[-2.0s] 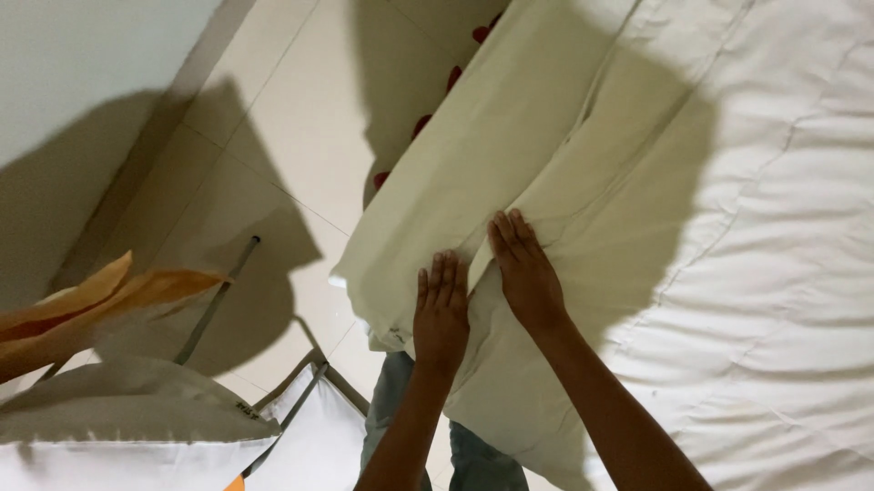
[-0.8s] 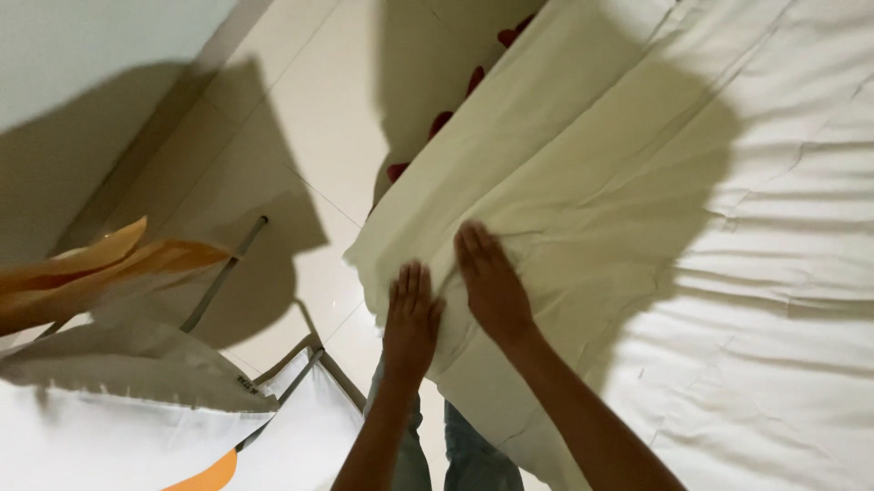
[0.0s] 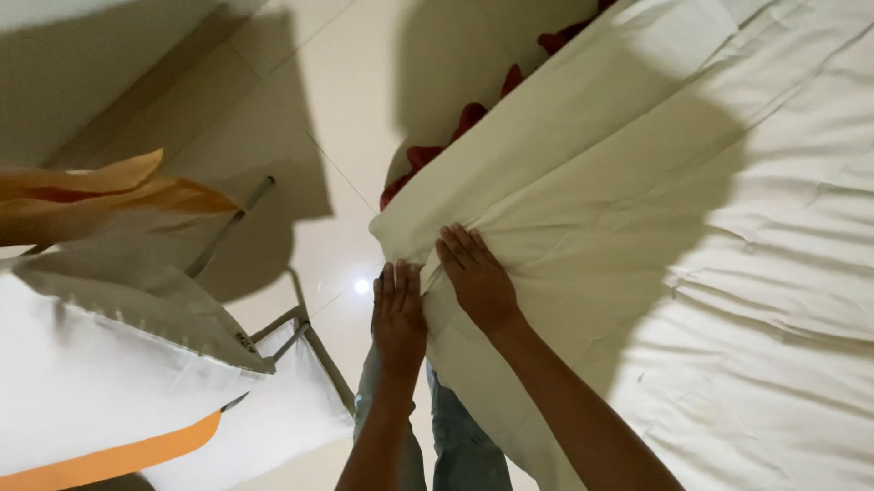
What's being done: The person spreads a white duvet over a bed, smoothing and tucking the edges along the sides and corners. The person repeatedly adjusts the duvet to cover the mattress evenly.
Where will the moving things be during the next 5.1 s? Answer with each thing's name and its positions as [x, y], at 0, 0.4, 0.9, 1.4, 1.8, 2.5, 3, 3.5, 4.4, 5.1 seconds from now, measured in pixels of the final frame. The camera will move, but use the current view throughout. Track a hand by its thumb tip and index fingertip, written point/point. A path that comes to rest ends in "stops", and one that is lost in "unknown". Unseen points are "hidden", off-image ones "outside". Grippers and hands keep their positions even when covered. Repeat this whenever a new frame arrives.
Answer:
white duvet: [655, 245] [651, 245] outside stops
left hand: [411, 297]/[411, 266] [405, 291]/[405, 260] [462, 287]/[439, 247] [570, 256]/[555, 178] [625, 169]/[635, 69] [672, 117]/[726, 1] [716, 107]/[780, 2] outside outside outside
right hand: [454, 267]/[439, 238] [445, 263]/[433, 234] [508, 275]/[512, 231] [642, 285]/[698, 228] [710, 227]/[791, 170] [783, 183]/outside [804, 159]/outside outside outside outside

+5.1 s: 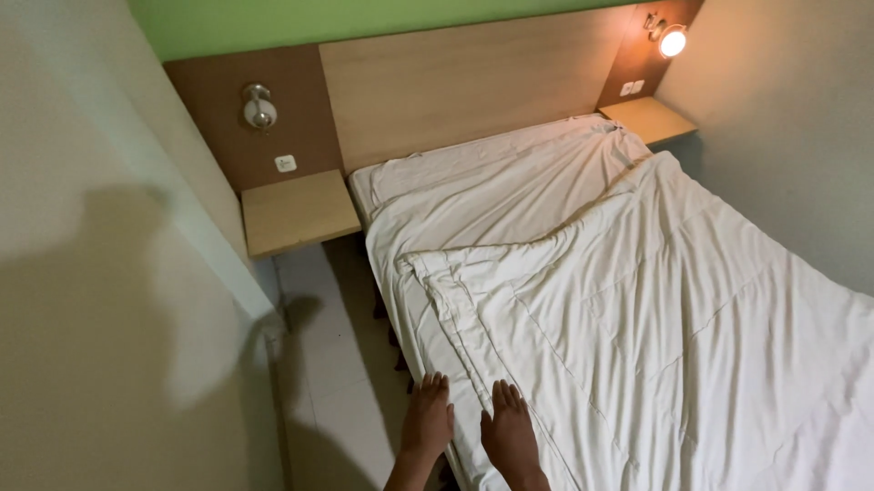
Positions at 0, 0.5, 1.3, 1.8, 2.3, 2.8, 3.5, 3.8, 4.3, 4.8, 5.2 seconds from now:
white duvet: [662, 341] [662, 341] [662, 341] [662, 341] [662, 341] [662, 341] [662, 341] [529, 351] [526, 353] [525, 341] [522, 335]
left hand: [451, 407]/[443, 378] [445, 365]/[440, 340] [434, 306]/[431, 287] [444, 273]/[446, 263] [436, 253]/[440, 243] [443, 258]/[449, 254] [470, 264]/[479, 257] [487, 272]/[495, 258] [476, 274]/[490, 268] [463, 272]/[475, 267] [454, 275]/[465, 267]
right hand: [486, 414]/[499, 385] [473, 376]/[488, 350] [458, 315]/[477, 294] [473, 295]/[492, 280] [472, 266]/[489, 255] [465, 284]/[480, 283] [473, 285]/[488, 284] [488, 282]/[505, 281] [487, 286]/[502, 287] [469, 277]/[488, 283] [457, 276]/[476, 282]

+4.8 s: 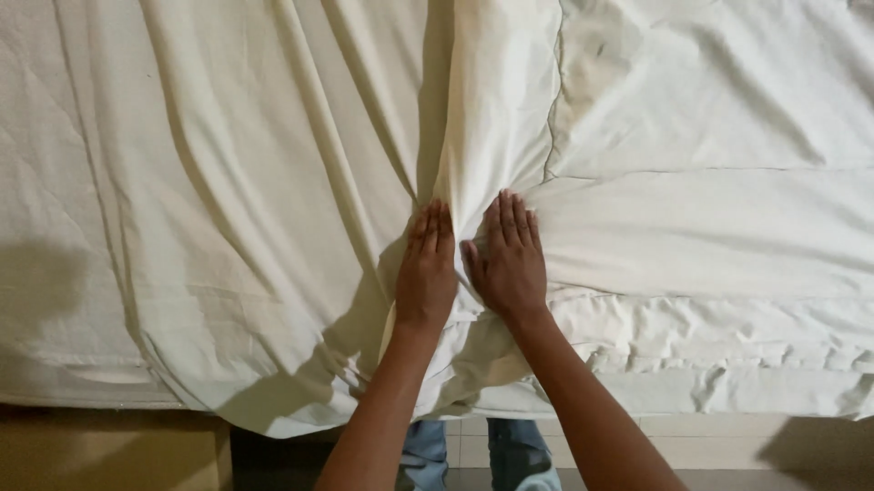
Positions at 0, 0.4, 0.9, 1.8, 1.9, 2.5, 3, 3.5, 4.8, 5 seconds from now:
white duvet: [649, 191] [643, 194] [642, 185] [626, 183] [623, 187] [627, 197] [632, 200] [655, 210] [610, 287] [585, 265]
left hand: [444, 245]/[442, 208] [443, 272]/[434, 236] [449, 187]/[426, 143] [413, 235]/[406, 202] [412, 240]/[404, 211] [367, 281]/[356, 251] [396, 272]/[366, 245] [452, 366]/[444, 315] [379, 335]/[347, 291] [412, 288]/[366, 243]
right hand: [467, 240]/[499, 199] [455, 272]/[486, 228] [445, 193]/[483, 148] [428, 241]/[445, 202] [423, 244]/[441, 207] [380, 281]/[401, 244] [443, 299]/[459, 256] [493, 319]/[516, 283] [403, 368]/[432, 321] [389, 352]/[427, 307]

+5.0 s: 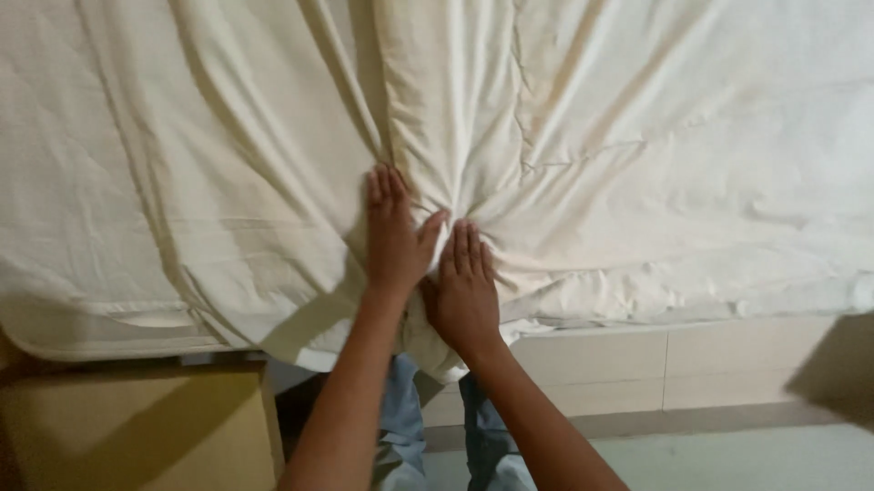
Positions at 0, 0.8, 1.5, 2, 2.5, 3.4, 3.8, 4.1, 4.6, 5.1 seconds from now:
white duvet: [615, 164] [610, 101] [667, 119] [630, 138] [628, 132] [630, 127] [626, 130] [617, 121] [611, 109] [664, 147]
left hand: [440, 212]/[390, 170] [345, 249]/[339, 220] [506, 354]/[488, 298] [491, 332]/[511, 301] [448, 365]/[471, 340] [520, 306]/[506, 244] [517, 296]/[502, 238] [511, 293]/[494, 240] [548, 310]/[543, 250] [727, 317]/[725, 262]
right hand: [423, 278]/[456, 231] [366, 307]/[376, 268] [547, 303]/[561, 267] [599, 320]/[585, 276] [556, 370]/[546, 324] [589, 283]/[620, 242] [579, 261]/[610, 227] [571, 271]/[595, 239] [590, 284]/[618, 246] [802, 265]/[844, 238]

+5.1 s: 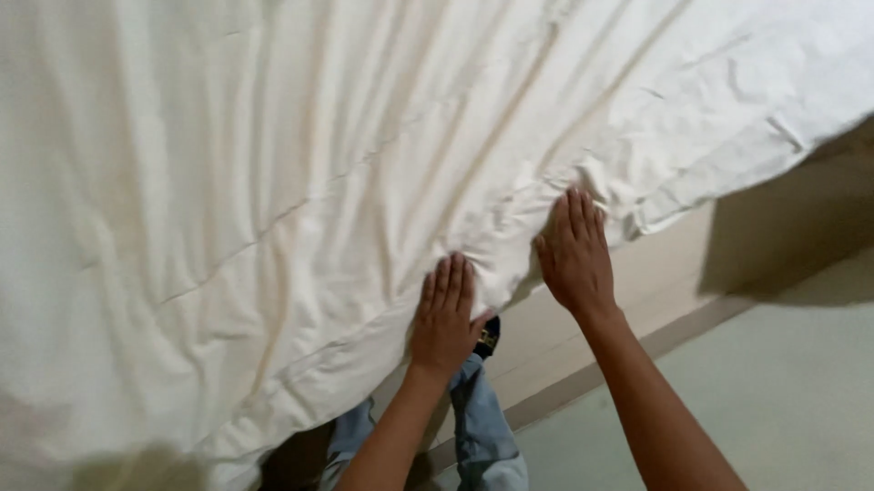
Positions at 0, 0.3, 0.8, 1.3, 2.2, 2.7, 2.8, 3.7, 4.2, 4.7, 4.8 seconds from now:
white duvet: [362, 177] [428, 156] [464, 138] [443, 141] [451, 114] [540, 97] [554, 92] [567, 84] [543, 74] [557, 48] [564, 44]
left hand: [493, 310]/[465, 261] [560, 261]/[542, 203] [548, 256]/[555, 203] [563, 295]/[579, 247] [612, 255]/[604, 201] [696, 186]/[677, 124] [714, 172]/[692, 112] [714, 192]/[718, 155] [707, 240]/[710, 205] [754, 185]/[741, 135] [761, 159]/[742, 112]
right hand: [540, 234]/[567, 194] [590, 216]/[601, 171] [599, 225]/[593, 184] [615, 266]/[593, 232] [668, 231]/[656, 184] [709, 138]/[732, 95] [717, 124]/[757, 76] [746, 144]/[754, 116] [743, 192]/[745, 164] [799, 134]/[815, 96] [817, 98]/[844, 59]

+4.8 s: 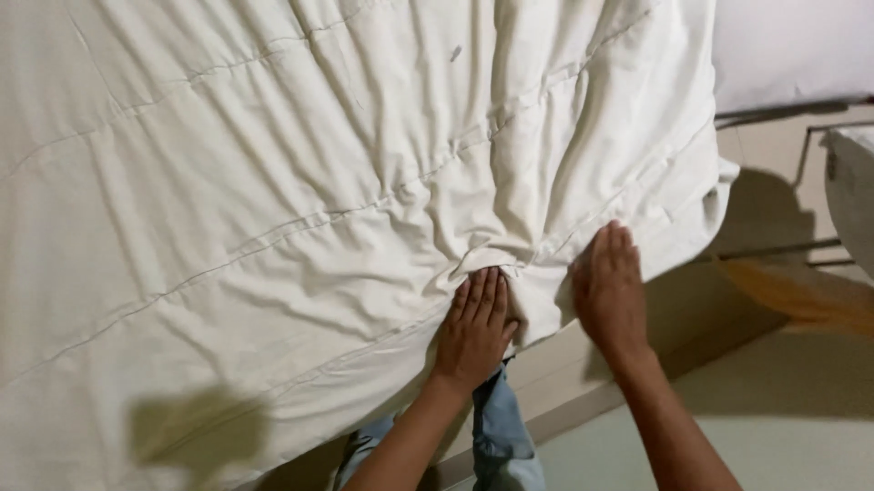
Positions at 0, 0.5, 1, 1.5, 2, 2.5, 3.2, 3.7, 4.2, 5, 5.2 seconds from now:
white duvet: [321, 198] [418, 184] [425, 170] [437, 175] [422, 187] [436, 206] [572, 147] [572, 121] [571, 129] [551, 124] [537, 128]
left hand: [518, 323]/[500, 276] [606, 218]/[566, 168] [599, 224]/[584, 192] [618, 250]/[609, 216] [630, 291]/[623, 257] [632, 283]/[620, 249] [695, 79]/[663, 37] [731, 108]/[716, 71] [744, 149]/[734, 113] [724, 166]/[706, 125] [659, 193]/[644, 153]
right hand: [578, 264]/[604, 228] [588, 199]/[632, 134] [621, 194]/[624, 165] [637, 229]/[639, 201] [651, 273]/[650, 247] [657, 267]/[657, 236] [682, 170]/[703, 139] [715, 204]/[709, 180] [707, 253]/[700, 231] [728, 221]/[753, 188] [685, 207]/[703, 164]

